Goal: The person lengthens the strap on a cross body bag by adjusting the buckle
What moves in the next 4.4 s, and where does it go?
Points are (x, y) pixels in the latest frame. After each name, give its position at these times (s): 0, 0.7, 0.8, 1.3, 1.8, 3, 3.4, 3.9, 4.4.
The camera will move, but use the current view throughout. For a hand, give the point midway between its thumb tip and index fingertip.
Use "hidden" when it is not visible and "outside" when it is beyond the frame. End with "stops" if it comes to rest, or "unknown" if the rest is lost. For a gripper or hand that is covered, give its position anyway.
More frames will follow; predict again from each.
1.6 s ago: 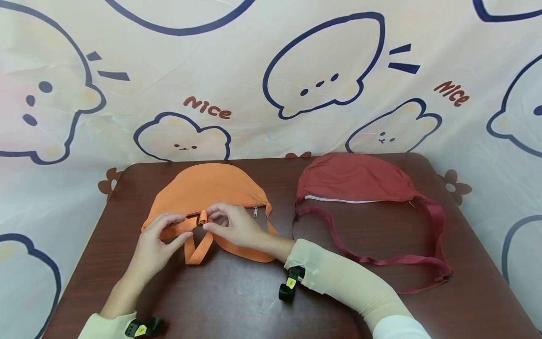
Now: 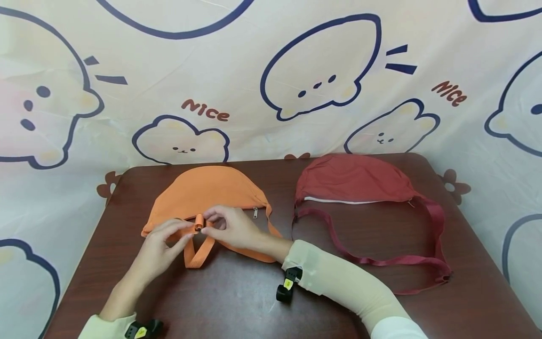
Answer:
left hand: (187, 231) (188, 232) (187, 232) (181, 233) (182, 231) (174, 233) stops
right hand: (197, 225) (194, 230) (193, 230) (195, 227) (190, 227) (185, 226) (187, 225) (185, 227) (183, 228)

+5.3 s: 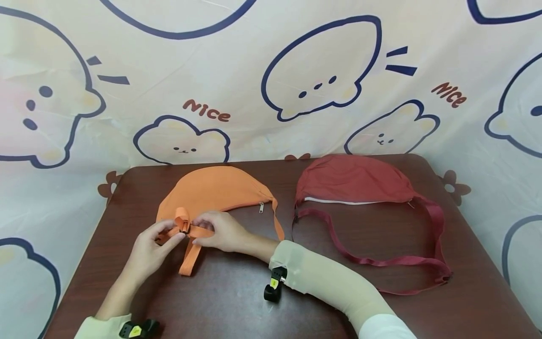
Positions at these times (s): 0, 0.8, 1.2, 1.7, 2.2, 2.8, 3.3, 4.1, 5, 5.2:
left hand: (176, 231) (174, 233) (170, 231) (173, 231) (174, 233) (173, 246) (175, 268) (146, 230) (149, 234) (149, 235)
right hand: (187, 234) (196, 227) (214, 228) (226, 228) (228, 229) (227, 239) (224, 269) (223, 277) (208, 279) (207, 278)

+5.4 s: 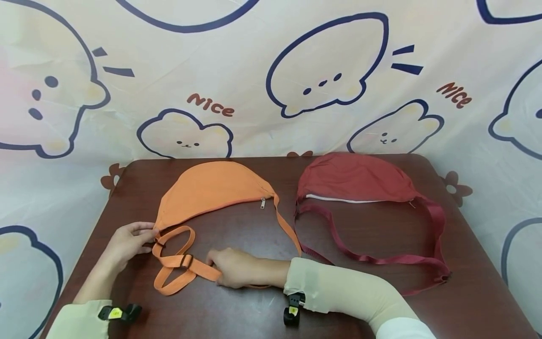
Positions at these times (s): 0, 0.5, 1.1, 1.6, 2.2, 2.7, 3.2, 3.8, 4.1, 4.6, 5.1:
left hand: (152, 228) (149, 226) (143, 205) (141, 199) (143, 197) (144, 199) (144, 199) (151, 183) (187, 181) (260, 195) (313, 204)
right hand: (206, 275) (209, 277) (220, 301) (223, 305) (201, 278) (193, 289) (194, 288) (215, 272) (258, 260) (321, 241) (373, 239)

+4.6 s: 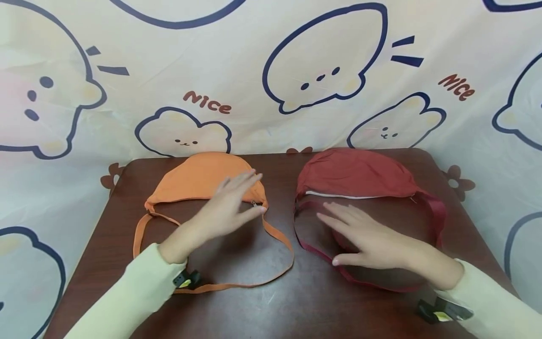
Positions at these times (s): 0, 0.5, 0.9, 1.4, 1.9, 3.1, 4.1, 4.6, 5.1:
dark red bag strap with buckle: (437, 215) (437, 215) (437, 215) (437, 215) (437, 215) (420, 262) (419, 226) (421, 219) (422, 211)
left hand: (258, 193) (312, 202) unknown
right hand: (319, 239) (373, 237) (408, 238) (425, 250) (424, 259) (436, 263) (416, 226) (418, 220) (419, 211)

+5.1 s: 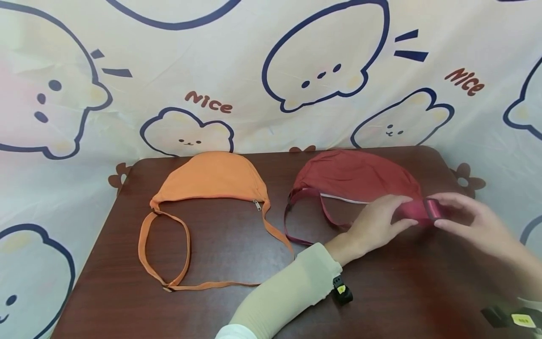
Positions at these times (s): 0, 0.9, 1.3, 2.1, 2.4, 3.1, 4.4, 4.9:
left hand: (411, 212) (408, 211) (405, 204) (403, 207) (405, 208) (402, 206) stops

